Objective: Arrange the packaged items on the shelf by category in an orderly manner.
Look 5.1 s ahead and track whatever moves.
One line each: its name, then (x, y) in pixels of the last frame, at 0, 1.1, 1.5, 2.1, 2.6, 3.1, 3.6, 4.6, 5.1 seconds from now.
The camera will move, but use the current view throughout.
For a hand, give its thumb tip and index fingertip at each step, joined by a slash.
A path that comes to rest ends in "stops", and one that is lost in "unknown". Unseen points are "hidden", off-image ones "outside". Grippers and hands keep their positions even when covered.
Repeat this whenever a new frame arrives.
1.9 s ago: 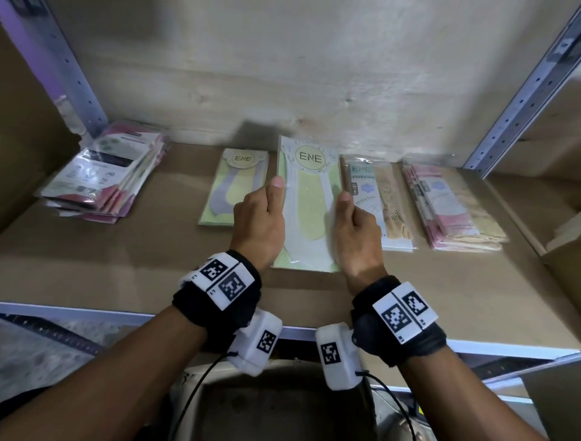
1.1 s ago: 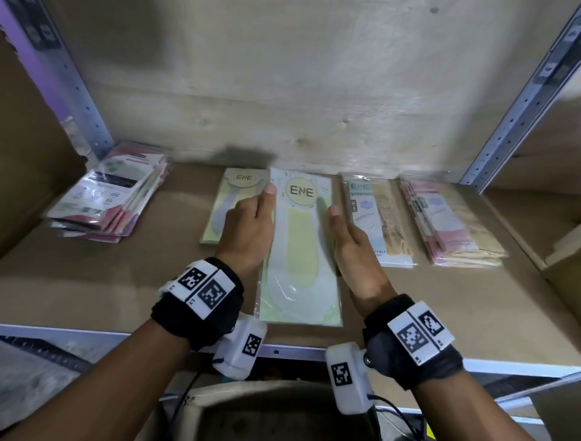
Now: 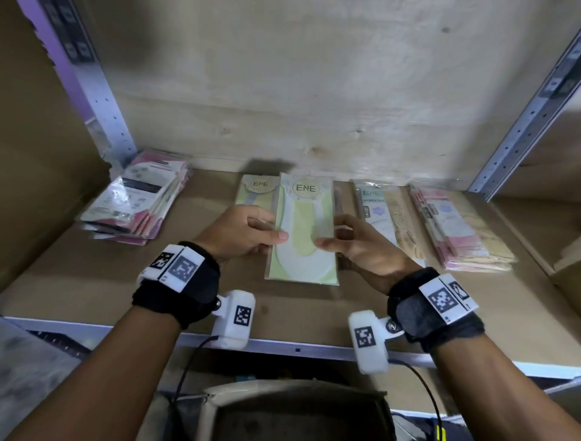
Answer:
green packet with white foot sock: (304, 229) (227, 210) (224, 210) (285, 234) stops
pink packet of black stockings: (136, 191) (136, 191) (136, 191) (141, 187) (158, 191) (243, 192) (320, 251) (350, 247) (340, 241)
left hand: (286, 238)/(277, 223) (233, 227)/(234, 216) (234, 215)/(224, 203) (112, 206)/(109, 210) (133, 168)/(139, 186) (229, 177)/(235, 174) (278, 182)/(276, 191) (299, 174)/(288, 214) (294, 175)/(305, 202)
right hand: (316, 240)/(320, 229) (262, 217)/(280, 206) (266, 217)/(281, 204) (143, 201)/(152, 204) (169, 205)/(174, 199) (275, 204)/(283, 199) (352, 248)/(349, 252) (389, 226)/(390, 250) (384, 222)/(385, 245)

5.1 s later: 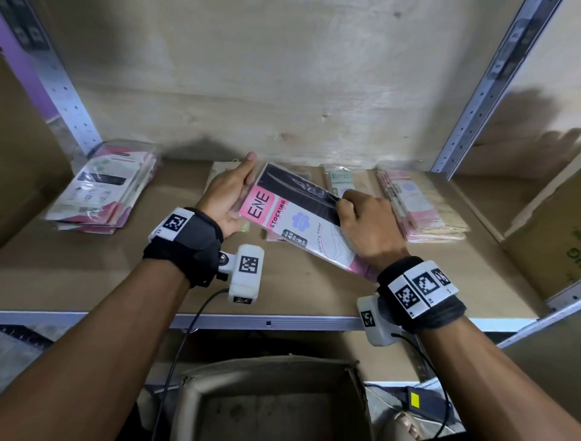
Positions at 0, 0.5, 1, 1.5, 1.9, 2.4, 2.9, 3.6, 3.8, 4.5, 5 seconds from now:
pink packet of black stockings: (307, 219) (314, 221) (297, 197) (303, 191) (289, 183) (301, 178) (302, 185) (294, 185) (291, 191) (293, 200) (292, 193)
left hand: (258, 155)/(270, 182) (225, 152)/(255, 178) (283, 187)/(291, 208) (284, 183)/(298, 202) (275, 178)/(275, 205) (287, 212)/(289, 208) (284, 209)/(290, 209) (278, 211)/(277, 214) (279, 215)/(274, 209) (272, 218)/(269, 213) (269, 200)/(260, 205)
right hand: (344, 196)/(346, 218) (352, 205)/(353, 223) (332, 202)/(326, 210) (339, 191)/(322, 203) (292, 228)/(285, 228) (316, 219)/(299, 221) (329, 207)/(309, 218) (312, 211)/(320, 204) (310, 210)/(322, 204) (307, 220)/(315, 221) (308, 205)/(323, 198)

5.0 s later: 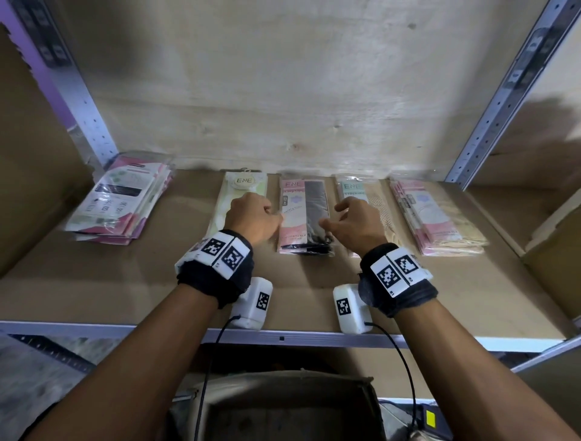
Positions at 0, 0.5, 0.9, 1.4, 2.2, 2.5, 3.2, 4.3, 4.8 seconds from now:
pink packet of black stockings: (119, 195) (119, 195) (115, 195) (179, 190) (305, 239) (305, 245) (294, 246) (312, 202) (313, 201)
left hand: (282, 212)/(273, 217) (102, 192)/(96, 200) (100, 213)/(100, 217) (156, 159)/(166, 171) (256, 166)/(262, 180) (249, 176)/(241, 199) (225, 152)/(229, 193) (223, 159)/(263, 191) (287, 183)/(292, 204)
right hand: (320, 217)/(335, 209) (177, 196)/(175, 199) (125, 210)/(130, 208) (200, 233)/(196, 204) (346, 240)/(342, 247) (350, 244)/(346, 247) (339, 247)/(331, 245) (344, 223)/(344, 225) (347, 193)/(330, 221)

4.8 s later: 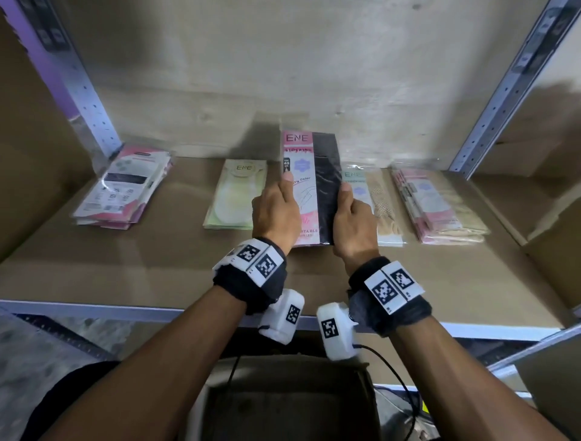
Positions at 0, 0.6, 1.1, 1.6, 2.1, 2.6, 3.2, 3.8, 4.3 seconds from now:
pink packet of black stockings: (311, 187) (314, 180) (310, 176) (304, 187) (305, 197) (305, 197) (305, 191) stops
pink packet of beige stockings: (123, 183) (123, 183) (123, 183) (123, 183) (123, 183) (123, 183) (123, 183) (112, 184) (130, 171)
left hand: (284, 169)/(291, 191) (315, 181)/(306, 182) (291, 191)/(295, 181) (289, 208)/(280, 194) (292, 218)/(283, 207) (292, 215)/(281, 203) (115, 169)/(118, 172) (92, 200)/(97, 205) (117, 136)/(133, 164)
right hand: (345, 179)/(328, 208) (335, 182)/(323, 213) (326, 203)/(329, 207) (314, 205)/(330, 193) (316, 216)/(328, 212) (316, 217)/(328, 210) (200, 190)/(196, 191) (129, 210)/(138, 201) (168, 193)/(160, 180)

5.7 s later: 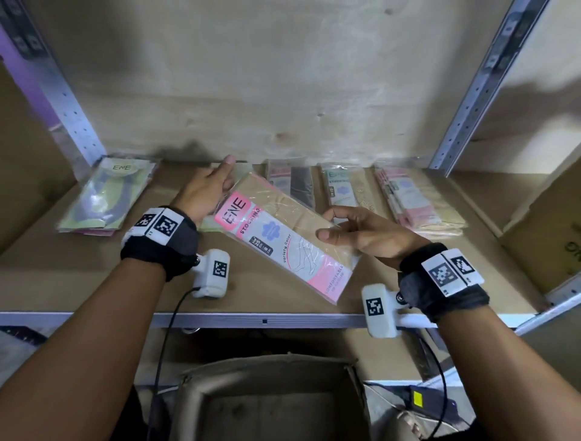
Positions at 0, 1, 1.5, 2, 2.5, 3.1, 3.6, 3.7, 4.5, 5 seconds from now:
pink packet of beige stockings: (288, 236) (296, 200) (287, 200) (286, 194) (304, 210) (351, 183) (412, 190) (409, 193) (404, 197) (422, 195)
left hand: (235, 158)/(240, 180) (228, 163)/(259, 202) (252, 172)/(260, 196) (255, 169)/(271, 195) (283, 229)/(285, 221) (342, 201)/(337, 192) (429, 202)/(411, 191) (431, 204)/(410, 191) (421, 198)/(397, 191) (181, 174)/(180, 175)
right hand: (320, 235)/(319, 235) (305, 215)/(315, 218) (310, 182)/(295, 211) (312, 182)/(296, 192) (313, 196)/(305, 212) (367, 202)/(380, 185) (450, 206)/(454, 192) (451, 209)/(454, 196) (452, 201)/(454, 193) (268, 196)/(268, 197)

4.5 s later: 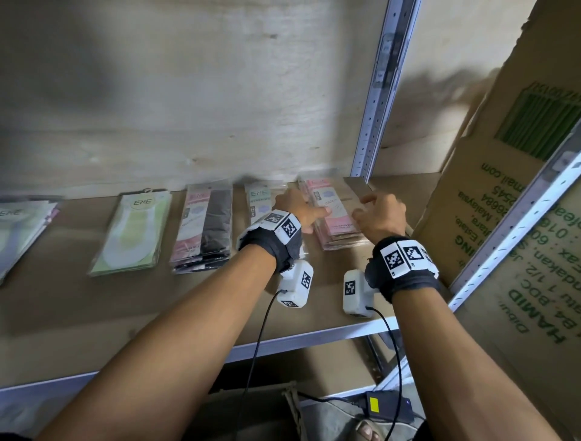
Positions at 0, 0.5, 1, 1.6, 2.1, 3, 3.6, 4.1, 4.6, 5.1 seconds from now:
green packet with lavender foot sock: (18, 231) (18, 231) (51, 237) (77, 254) (101, 253) (208, 238) (207, 217) (204, 217) (186, 207) (165, 213)
left hand: (331, 210)/(312, 204) (64, 216)/(67, 216) outside outside outside (106, 177)/(124, 202) (132, 204)/(141, 228) (130, 202)/(143, 241) (124, 233)/(112, 221) (98, 238)/(90, 237)
right hand: (360, 209)/(363, 200) (167, 228)/(165, 228) outside/(5, 270) (32, 290)/(39, 282) (77, 281)/(79, 268) (192, 223)/(218, 252) (204, 211)/(198, 239) (198, 218)/(191, 225) (149, 231)/(167, 233) (129, 236)/(159, 220)

